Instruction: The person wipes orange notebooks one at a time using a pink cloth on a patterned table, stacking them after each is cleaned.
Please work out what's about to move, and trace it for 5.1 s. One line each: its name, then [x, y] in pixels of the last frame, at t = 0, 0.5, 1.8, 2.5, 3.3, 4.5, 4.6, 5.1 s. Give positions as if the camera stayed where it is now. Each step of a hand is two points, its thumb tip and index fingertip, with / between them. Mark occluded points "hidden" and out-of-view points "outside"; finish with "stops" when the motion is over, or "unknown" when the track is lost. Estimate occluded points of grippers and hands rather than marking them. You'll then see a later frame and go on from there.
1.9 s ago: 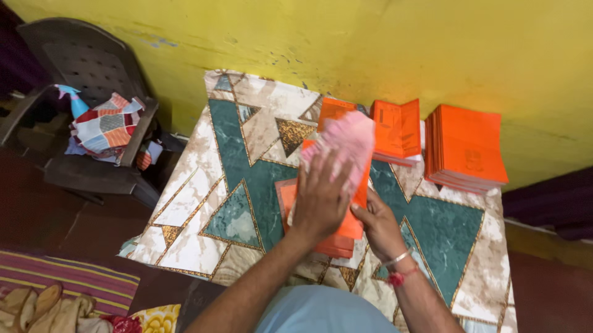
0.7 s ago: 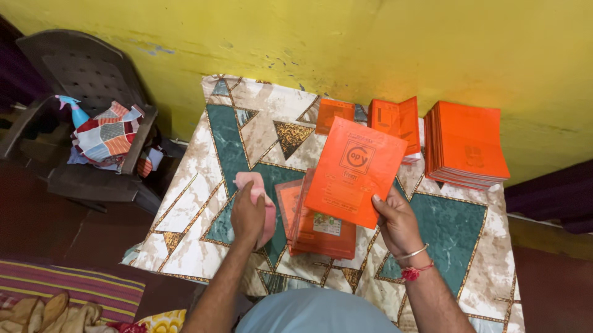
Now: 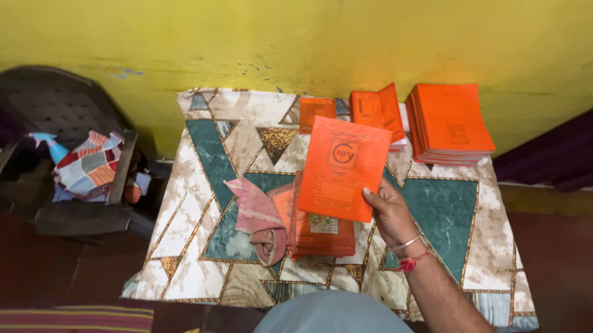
small orange notebook with round Copy logo: [343, 169] [341, 168] [335, 154] [324, 139] [316, 120] stops
left hand: [304, 215]/[301, 195] [335, 193]/[333, 172] [309, 160]/[308, 145] [305, 141]/[300, 133] [310, 147]/[302, 123] [292, 167]/[285, 158] [291, 189]/[284, 181] [300, 234]/[288, 214]
right hand: [364, 189]/[357, 172] [364, 187]/[358, 171] [354, 167]/[358, 153] [339, 147]/[349, 135] [322, 144]/[329, 127] [339, 170]/[347, 161] [346, 185]/[351, 179] [339, 227]/[349, 222]

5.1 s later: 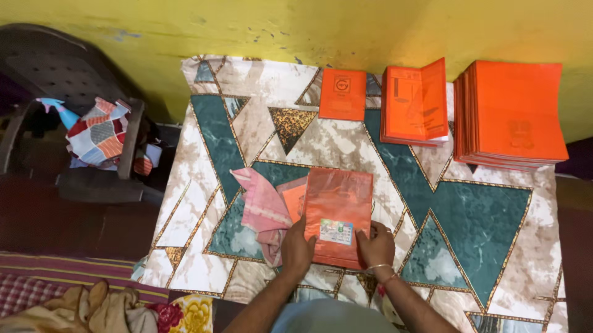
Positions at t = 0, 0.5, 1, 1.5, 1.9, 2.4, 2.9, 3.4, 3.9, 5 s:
pink cloth: [264, 213] [264, 213] [264, 213] [264, 213] [264, 213] [264, 213] [264, 213] [264, 213] [267, 213] [315, 191]
orange notebook with sticker and 'dust' print: [337, 216] [340, 228] [327, 225] [322, 228] [324, 220] [393, 207] [367, 230] [344, 224] [367, 223] [347, 230]
orange notebook with elephant print: hidden hidden hidden hidden hidden [294, 332] outside stops
left hand: [314, 236]/[303, 214] [332, 269]/[344, 246] [322, 266]/[336, 253] [307, 268]/[323, 249] [310, 262]/[322, 245] [319, 270]/[330, 252] [298, 222]/[330, 223] [317, 228]/[320, 214] [258, 225]/[255, 214] [327, 200]/[297, 170]
right hand: [358, 230]/[371, 224] [365, 226]/[363, 230] [355, 268]/[350, 247] [336, 274]/[334, 252] [337, 249]/[339, 241] [454, 183]/[440, 182] [450, 196]/[429, 194] [367, 247]/[366, 226] [389, 245]/[389, 227] [371, 256]/[369, 230]

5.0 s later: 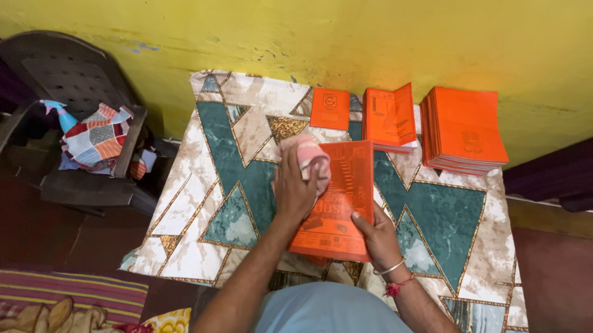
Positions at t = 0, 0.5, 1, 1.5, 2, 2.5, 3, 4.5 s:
pink cloth: [309, 161] [287, 168] [316, 202] [294, 196] [271, 168] [358, 164] [318, 134] [303, 162]
orange notebook with sticker and 'dust' print: [334, 200] [321, 204] [361, 179] [348, 204] [349, 202] [349, 161] [353, 167] [354, 164]
left hand: [319, 166]/[295, 142] [291, 154]/[286, 154] [322, 195]/[319, 188] [308, 199]/[307, 182] [273, 158]/[272, 153] [386, 203]/[361, 157] [333, 144]/[301, 119] [301, 148]/[298, 139]
right hand: [355, 214]/[352, 196] [346, 221]/[345, 200] [377, 202]/[379, 184] [404, 217]/[393, 204] [386, 203]/[378, 196] [368, 194]/[362, 178] [356, 210]/[356, 192] [352, 219]/[356, 199]

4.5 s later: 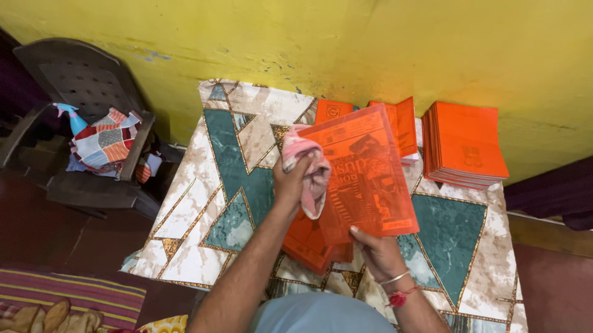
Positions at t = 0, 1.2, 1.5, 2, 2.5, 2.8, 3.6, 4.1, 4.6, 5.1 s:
pink cloth: [309, 170] [293, 197] [293, 199] [294, 203] [318, 155] [313, 168] [301, 201] [291, 231] [286, 232] [299, 204]
orange notebook with sticker and 'dust' print: [359, 174] [352, 197] [357, 186] [337, 196] [330, 222] [342, 203] [357, 199] [347, 192] [335, 202] [349, 195]
left hand: [307, 156]/[304, 148] [315, 167]/[327, 175] [347, 201]/[358, 205] [324, 176]/[344, 181] [316, 163]/[340, 168] [338, 193]/[355, 196] [319, 171]/[331, 168] [343, 196]/[355, 187] [336, 190]/[350, 189] [312, 175]/[322, 173]
right hand: [355, 228]/[360, 209] [374, 203]/[369, 190] [379, 198]/[379, 180] [359, 211]/[364, 190] [358, 221]/[367, 196] [373, 206]/[384, 184] [388, 201]/[393, 185] [378, 202]/[389, 183] [369, 206]/[380, 191] [375, 207]/[366, 201]

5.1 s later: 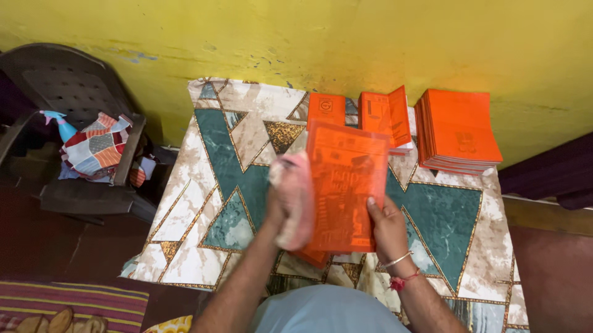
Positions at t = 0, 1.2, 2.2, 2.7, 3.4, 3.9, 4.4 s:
pink cloth: [294, 199] [344, 182] [355, 205] [330, 161] [311, 236] stops
orange notebook with sticker and 'dust' print: [344, 188] [350, 161] [360, 154] [357, 161] [365, 147] [370, 128] [380, 118]
left hand: [305, 170]/[316, 167] [363, 220]/[362, 181] [365, 247]/[375, 211] [354, 175]/[341, 141] [327, 220]/[323, 205] [343, 150]/[338, 142] [362, 139]/[357, 129]
right hand: [370, 199]/[361, 193] [367, 203]/[366, 179] [386, 181]/[385, 161] [379, 180]/[378, 163] [388, 165]/[392, 152] [392, 139]/[394, 135] [399, 129]/[404, 116]

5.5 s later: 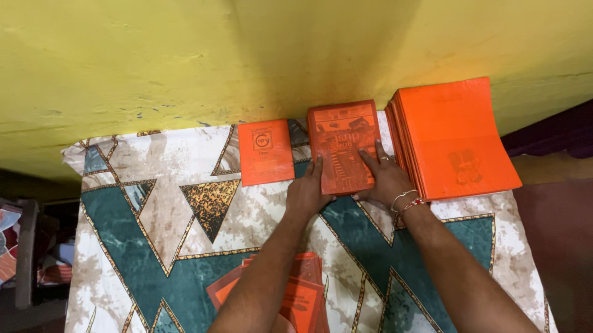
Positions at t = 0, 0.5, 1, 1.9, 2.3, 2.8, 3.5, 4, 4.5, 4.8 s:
orange notebook with sticker and 'dust' print: [345, 148] [347, 152] [347, 146] [350, 165] stops
orange notebook with elephant print: [298, 303] [298, 303] [298, 303] [298, 303] [298, 303] [275, 309] [278, 309] [279, 310] [300, 291] [316, 275]
left hand: [334, 201]/[317, 154] [334, 201]/[320, 158] [333, 192]/[325, 159] [264, 267]/[254, 237] outside/[274, 313] outside/[250, 329] outside outside outside [242, 332]/[222, 315]
right hand: [355, 202]/[358, 147] [350, 204]/[362, 154] [347, 198]/[360, 159] [297, 285]/[298, 250] [295, 311]/[288, 279] [294, 325]/[297, 280] [295, 324]/[303, 284] [298, 327]/[308, 294] [331, 285]/[331, 270] [357, 284]/[364, 266]

